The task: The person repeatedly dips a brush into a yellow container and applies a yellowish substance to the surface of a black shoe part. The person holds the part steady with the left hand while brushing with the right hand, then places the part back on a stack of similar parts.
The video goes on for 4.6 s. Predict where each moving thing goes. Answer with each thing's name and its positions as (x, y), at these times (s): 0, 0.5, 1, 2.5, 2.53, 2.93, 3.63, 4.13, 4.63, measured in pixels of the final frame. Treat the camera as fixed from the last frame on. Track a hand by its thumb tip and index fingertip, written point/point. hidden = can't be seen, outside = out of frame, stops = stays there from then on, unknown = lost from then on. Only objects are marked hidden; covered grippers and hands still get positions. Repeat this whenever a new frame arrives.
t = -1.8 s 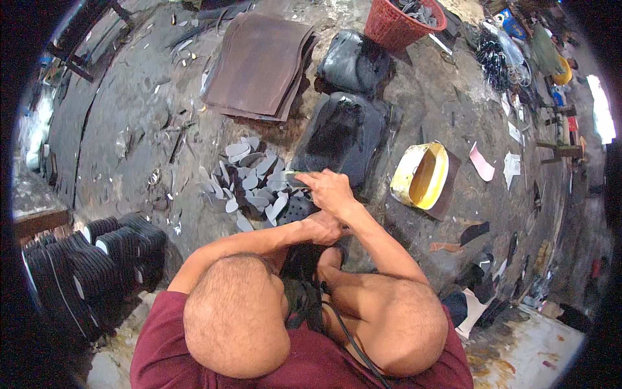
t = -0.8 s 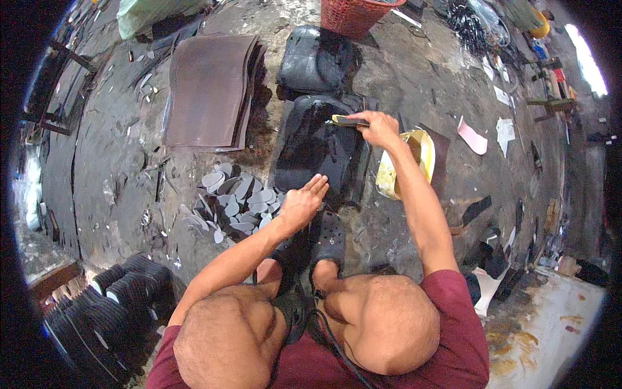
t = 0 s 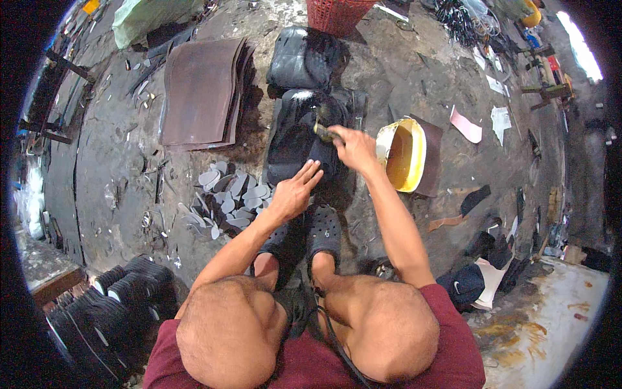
flat glue spreader brush: (327, 133) (334, 129) (312, 113) (413, 142) (416, 142) (402, 133) (335, 126) (270, 136) (284, 122)
black shoe sole sheet: (305, 138) (305, 138) (305, 138) (314, 55) (317, 51) (306, 59) stops
left hand: (303, 189)/(318, 170) (269, 179)/(262, 165) (273, 183)/(265, 166) (301, 57)/(281, 46) (298, 61)/(279, 51) (287, 86)/(275, 70) (298, 197)/(307, 178) (297, 199)/(307, 179) (304, 196)/(309, 177)
right hand: (338, 140)/(333, 129) (337, 147)/(333, 132) (322, 121)/(313, 110) (414, 145)/(415, 139) (417, 146)/(419, 140) (402, 132)/(409, 127) (333, 129)/(345, 120) (283, 143)/(270, 141) (295, 130)/(288, 123)

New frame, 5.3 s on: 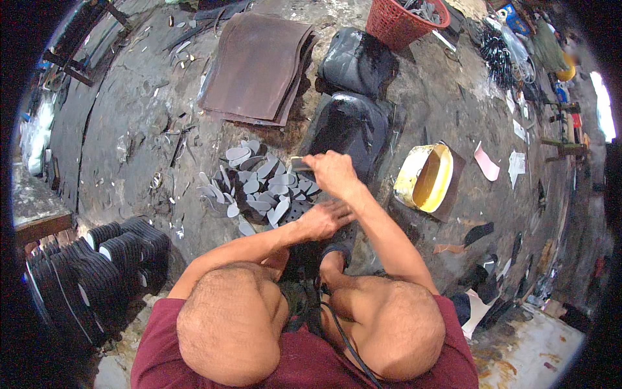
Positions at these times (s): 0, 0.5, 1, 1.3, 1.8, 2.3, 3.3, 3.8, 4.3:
flat glue spreader brush: (302, 163) (392, 100) (353, 119) (370, 147) (371, 126) (344, 187) (343, 128) (328, 179) (378, 154)
left hand: (337, 224)/(353, 214) (336, 190)/(352, 176) (323, 193)/(342, 178) (324, 187)/(344, 177) (322, 180)/(346, 170) (306, 174)/(318, 162) (293, 180)/(293, 167) (294, 178)/(298, 162) (308, 165)/(301, 156)
right hand: (317, 171)/(309, 161) (393, 114)/(391, 97) (363, 121)/(347, 117) (384, 158)/(378, 143) (377, 139)/(377, 126) (354, 197)/(350, 183) (353, 138)/(344, 125) (336, 191)/(324, 178) (379, 175)/(383, 157)

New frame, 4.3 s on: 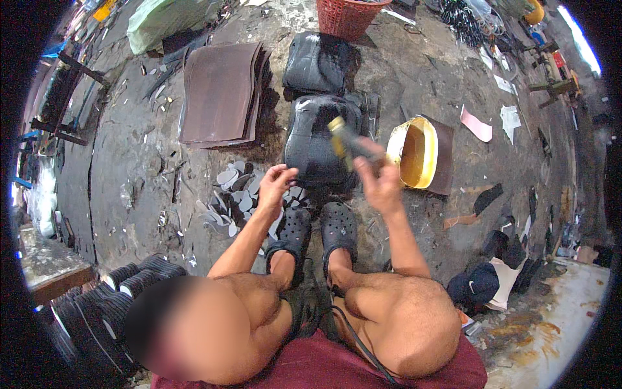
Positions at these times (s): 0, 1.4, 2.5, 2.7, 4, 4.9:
flat glue spreader brush: (350, 144) (413, 128) (425, 150) (422, 157) (357, 123) (311, 116)
black shoe sole sheet: (322, 142) (321, 66) stops
left hand: (293, 172)/(286, 166) (308, 91)/(290, 78) (300, 192)/(281, 149) (302, 190)/(281, 146) (312, 200)/(320, 187) (323, 195)/(330, 176)
right hand: (355, 163)/(355, 146) (414, 133)/(420, 126) (424, 156)/(436, 143) (424, 156)/(438, 144) (354, 130)/(366, 114) (323, 119)/(315, 112)

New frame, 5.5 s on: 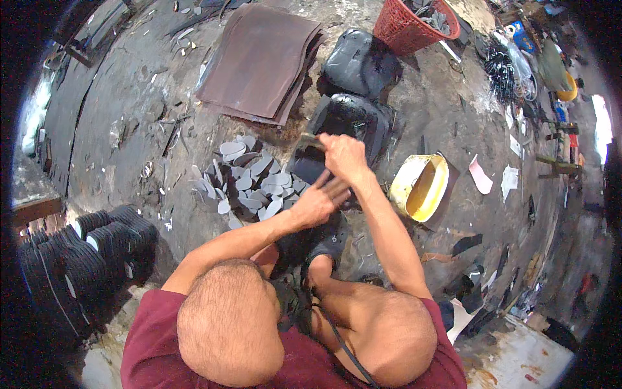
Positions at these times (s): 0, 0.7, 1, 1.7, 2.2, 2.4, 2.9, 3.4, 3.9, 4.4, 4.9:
flat glue spreader brush: (313, 142) (395, 115) (346, 134) (372, 138) (376, 152) (366, 135) (344, 196) (343, 114) (328, 160) (327, 192) (425, 154)
left hand: (331, 208)/(347, 193) (336, 191)/(352, 176) (328, 197)/(339, 182) (324, 195)/(340, 181) (321, 186)/(344, 169) (322, 187)/(345, 170) (304, 181)/(316, 166) (317, 211)/(339, 192) (290, 180)/(288, 161) (291, 180)/(289, 161) (303, 176)/(291, 160)
right hand: (330, 148)/(325, 140) (403, 128)/(404, 110) (366, 135)/(352, 125) (387, 152)/(380, 137) (378, 160)/(385, 142) (374, 149)/(373, 135) (359, 205)/(351, 190) (359, 128)/(348, 113) (343, 171)/(330, 159) (330, 206)/(319, 193) (420, 162)/(429, 146)

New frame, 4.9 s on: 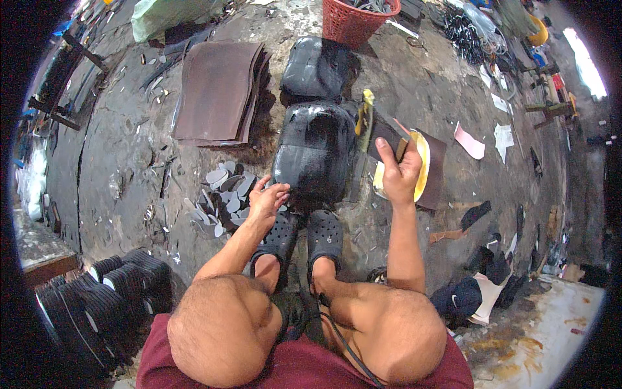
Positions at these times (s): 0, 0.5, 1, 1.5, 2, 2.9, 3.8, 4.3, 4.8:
flat glue spreader brush: (383, 131) (408, 130) (402, 121) (343, 94) (333, 119) (291, 141) (291, 148) (285, 186) (360, 91)
black shoe sole sheet: (313, 151) (326, 72) (308, 69) (313, 69) stops
left hand: (284, 187)/(272, 176) (313, 76)/(303, 67) (287, 89)/(271, 85) (293, 197)/(306, 173) (297, 204)/(308, 185) (306, 199)/(318, 179) (326, 208)/(334, 190) (325, 249)/(339, 238) (318, 193)/(329, 177)
right hand: (379, 141)/(385, 123) (412, 137)/(415, 143) (396, 128)/(402, 127) (343, 99)/(351, 90) (331, 126)/(339, 117) (304, 144)/(291, 138) (309, 155)/(306, 151) (299, 196)/(289, 184) (367, 99)/(360, 81)

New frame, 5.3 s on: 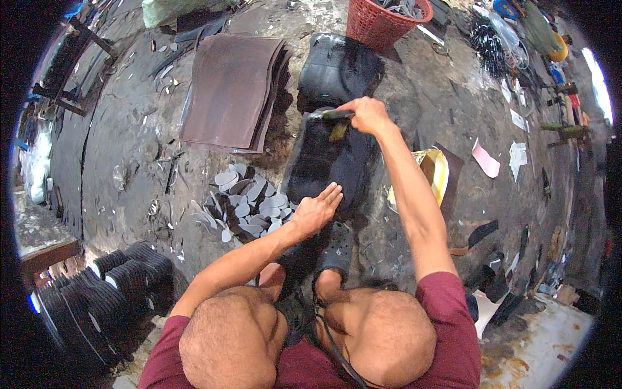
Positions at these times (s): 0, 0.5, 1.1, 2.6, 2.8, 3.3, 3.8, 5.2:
flat glue spreader brush: (335, 114) (367, 152) (352, 152) (321, 193) (326, 202) (335, 196) (441, 162) (370, 118)
black shoe sole sheet: (328, 159) (328, 159) (328, 159) (328, 159) (328, 159) (332, 161) (358, 74) (342, 74)
left hand: (327, 210)/(338, 194) (327, 207)/(343, 192) (319, 209)/(343, 193) (290, 192)/(287, 175) (288, 192)/(286, 176) (303, 189)/(288, 172) (343, 70)/(324, 54) (311, 207)/(329, 190)
right hand: (357, 118)/(340, 111) (380, 162)/(374, 147) (362, 161)/(355, 149) (336, 201)/(321, 192) (335, 214)/(321, 205) (351, 212)/(342, 195) (441, 166)/(452, 164) (372, 130)/(377, 112)

